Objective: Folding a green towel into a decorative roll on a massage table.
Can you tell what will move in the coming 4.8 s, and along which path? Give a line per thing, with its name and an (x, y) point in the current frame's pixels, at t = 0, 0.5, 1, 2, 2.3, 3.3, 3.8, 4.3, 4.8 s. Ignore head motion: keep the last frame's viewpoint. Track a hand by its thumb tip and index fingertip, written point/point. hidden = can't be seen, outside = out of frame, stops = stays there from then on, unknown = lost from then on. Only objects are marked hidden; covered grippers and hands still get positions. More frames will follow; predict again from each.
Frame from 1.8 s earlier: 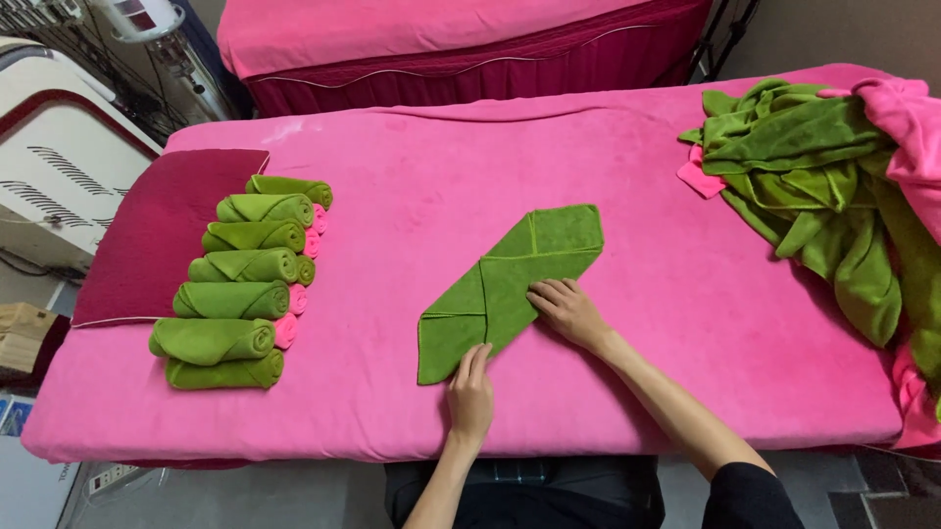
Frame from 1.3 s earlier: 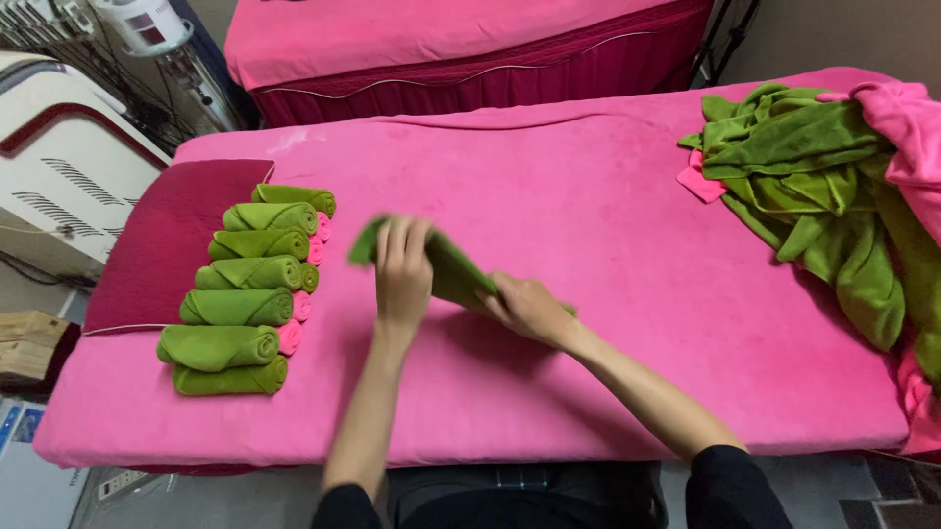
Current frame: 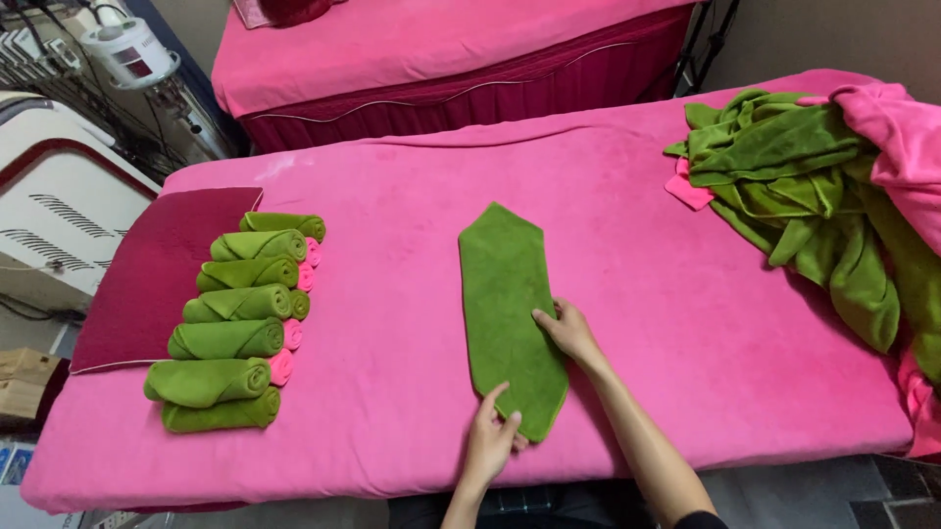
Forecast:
left hand: (517, 415)/(501, 379) (481, 262)/(474, 243) (505, 213)/(505, 209) (471, 310)/(469, 279) (475, 306)/(467, 277) (500, 213)/(502, 199) (503, 298)/(492, 276) (498, 240)/(483, 223) (497, 210)/(494, 202)
right hand: (533, 310)/(538, 305) (529, 236)/(537, 241) (533, 232)/(535, 225) (489, 290)/(514, 265) (489, 291)/(512, 266) (515, 248)/(529, 231) (503, 266)/(507, 242) (508, 252)/(529, 229) (497, 260)/(498, 242)

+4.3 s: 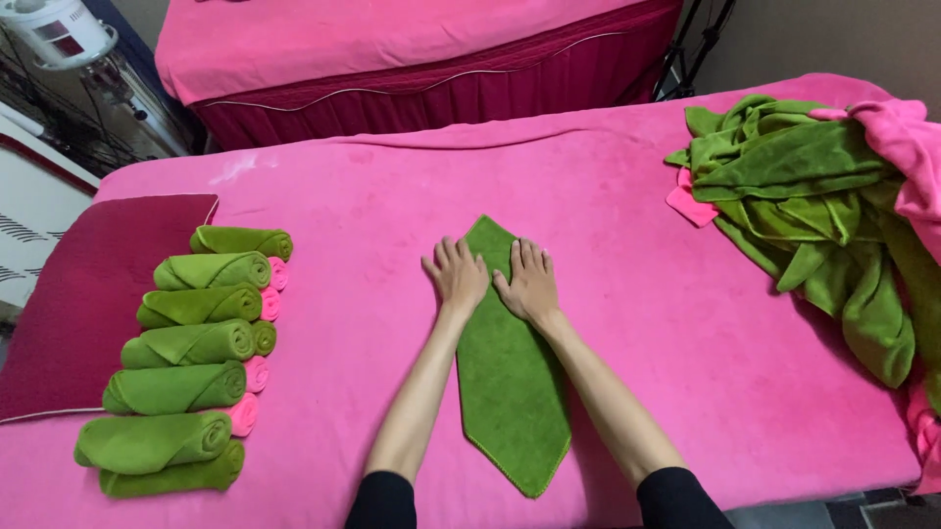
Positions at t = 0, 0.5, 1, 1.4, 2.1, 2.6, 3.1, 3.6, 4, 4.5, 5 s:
left hand: (480, 258)/(464, 238) (478, 220)/(475, 211) (485, 274)/(466, 242) (484, 245)/(464, 219) (504, 256)/(499, 238) (486, 276)/(478, 255) (494, 294)/(486, 278) (503, 369)/(496, 337) (505, 434)/(501, 399) (493, 481)/(512, 437) (521, 472)/(523, 446)
right hand: (491, 273)/(514, 245) (480, 282)/(480, 261) (472, 269)/(478, 245) (468, 242)/(477, 222) (503, 279)/(498, 250) (487, 282)/(488, 262) (493, 303)/(492, 278) (508, 356)/(510, 326) (542, 437)/(528, 398) (555, 459)/(528, 434) (535, 466)/(531, 452)

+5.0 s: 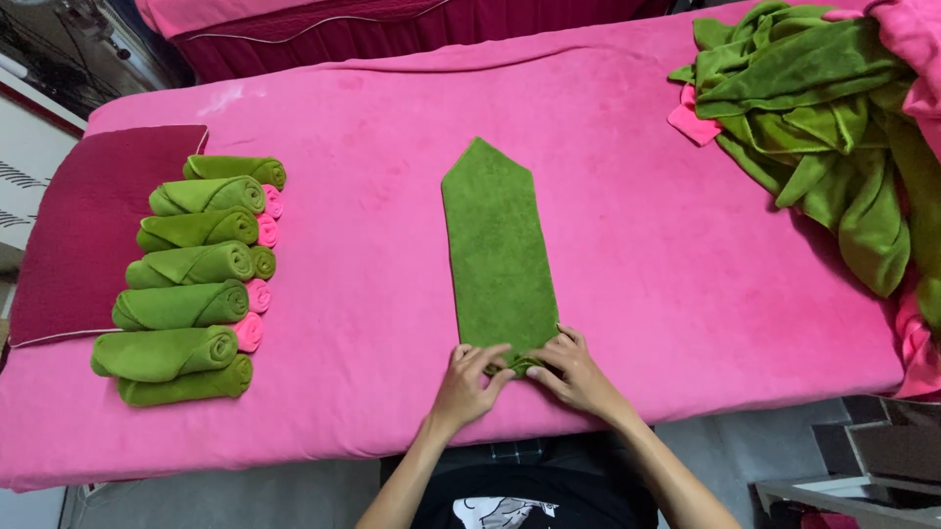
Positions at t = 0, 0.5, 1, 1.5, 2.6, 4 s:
left hand: (515, 376)/(516, 352) (506, 376)/(515, 370) (513, 372)/(511, 369) (503, 363)/(510, 360) (506, 350)/(510, 343) (498, 332)/(502, 327)
right hand: (528, 370)/(524, 360) (534, 372)/(534, 362) (533, 371)/(532, 365) (534, 352)/(531, 354) (538, 361)/(531, 348) (535, 327)/(532, 330)

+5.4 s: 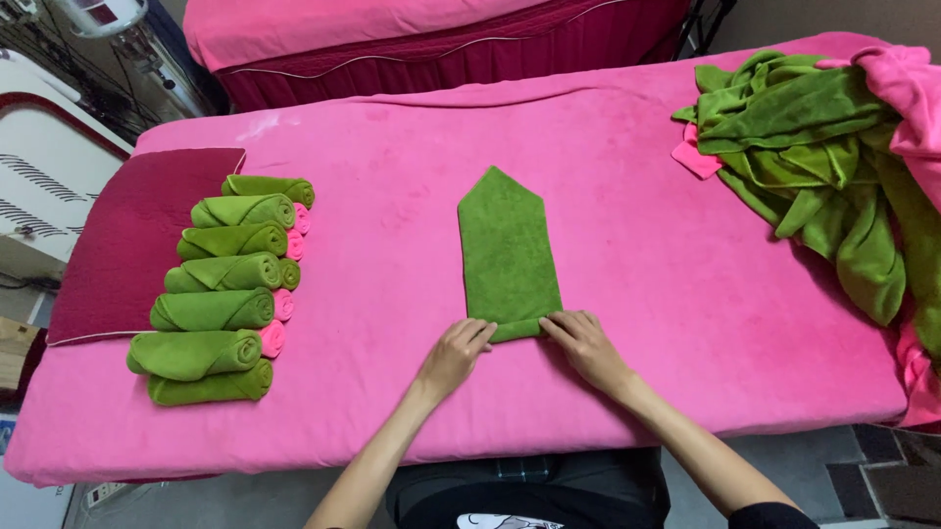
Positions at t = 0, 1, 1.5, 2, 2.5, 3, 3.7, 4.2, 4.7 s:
green towel: (507, 260) (506, 250) (504, 243) (502, 238) (501, 233) (499, 231) (495, 225) (492, 219) (490, 216)
left hand: (490, 345)/(495, 330) (498, 318)/(503, 305) (497, 291)/(500, 285) (496, 299)/(496, 280) (486, 262)/(490, 264) (502, 289)/(490, 258) (485, 247)/(488, 254) (474, 243)/(472, 228) (480, 254)/(475, 223)
right hand: (551, 336)/(541, 323) (541, 312)/(534, 303) (531, 291)/(527, 288) (530, 293)/(525, 276) (524, 263)/(520, 261) (515, 280)/(515, 256) (513, 245)/(513, 241) (498, 249)/(506, 233) (496, 222)/(508, 224)

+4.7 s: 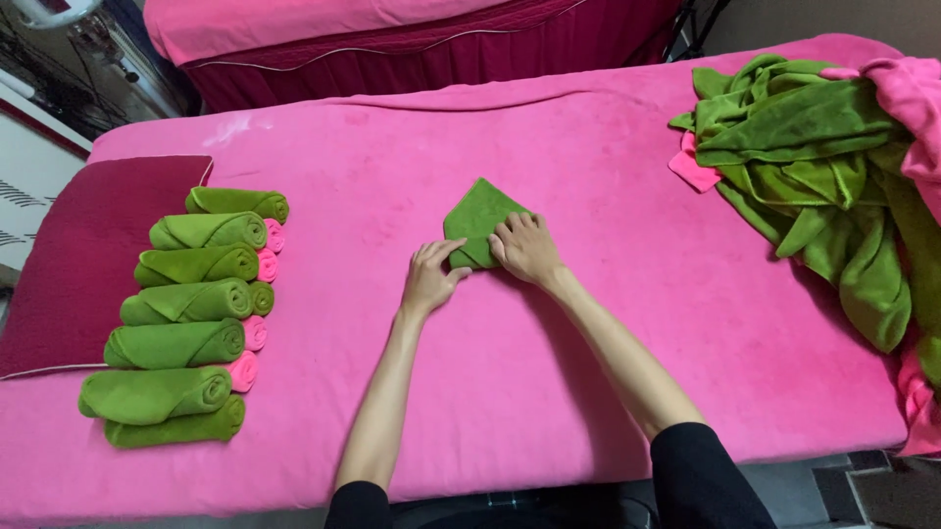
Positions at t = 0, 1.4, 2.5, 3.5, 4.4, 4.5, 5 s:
green towel: (482, 231) (495, 207) (517, 313) (523, 322) (515, 355) stops
left hand: (472, 271)/(466, 239) (474, 223)/(445, 192) (488, 326)/(517, 302) (512, 340)/(527, 313) (507, 340)/(506, 339) (507, 342)/(506, 342) (508, 348)/(506, 349)
right hand: (488, 238)/(500, 238) (477, 196)/(494, 192) (550, 295)/(562, 277) (563, 305)/(562, 310) (530, 356)/(537, 337) (547, 341)/(560, 324) (564, 341)/(573, 316)

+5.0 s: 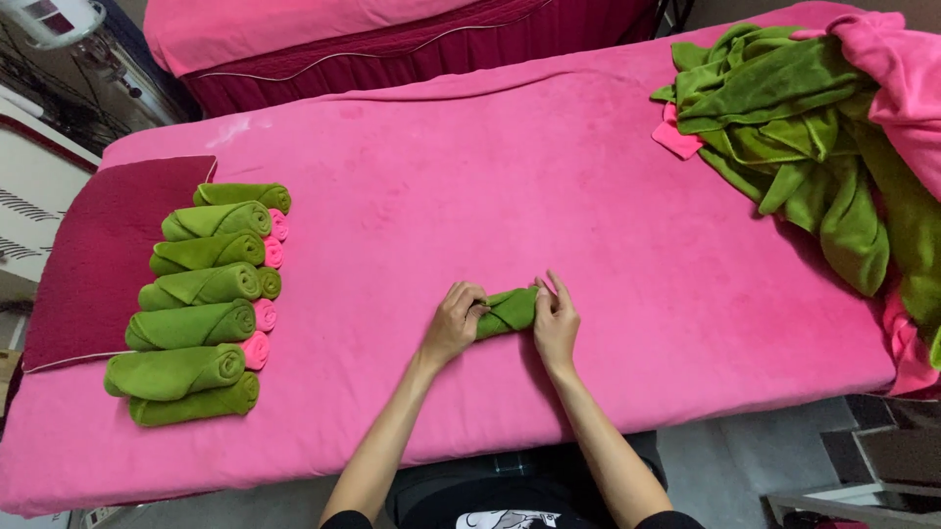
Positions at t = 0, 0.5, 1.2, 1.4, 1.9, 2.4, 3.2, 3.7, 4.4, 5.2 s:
green towel: (501, 312) (492, 311) (489, 316) (488, 315) (494, 316) (501, 315) (497, 293) (497, 286) (484, 271) (419, 219)
left hand: (488, 303)/(487, 304) (480, 299)/(484, 296) (482, 316)/(483, 318) (488, 312)/(490, 300) (488, 301)/(502, 293) (495, 312)/(501, 299) (497, 311)/(496, 278) (494, 287)/(496, 270) (525, 305)/(504, 247) (427, 202)/(416, 188)
right hand: (540, 292)/(547, 270) (494, 311)/(492, 289) (497, 318)/(496, 312) (498, 309)/(496, 302) (512, 285)/(496, 270) (523, 288)/(504, 274) (527, 303)/(536, 269) (516, 301)/(531, 261) (541, 253)/(538, 232) (550, 253)/(547, 233)

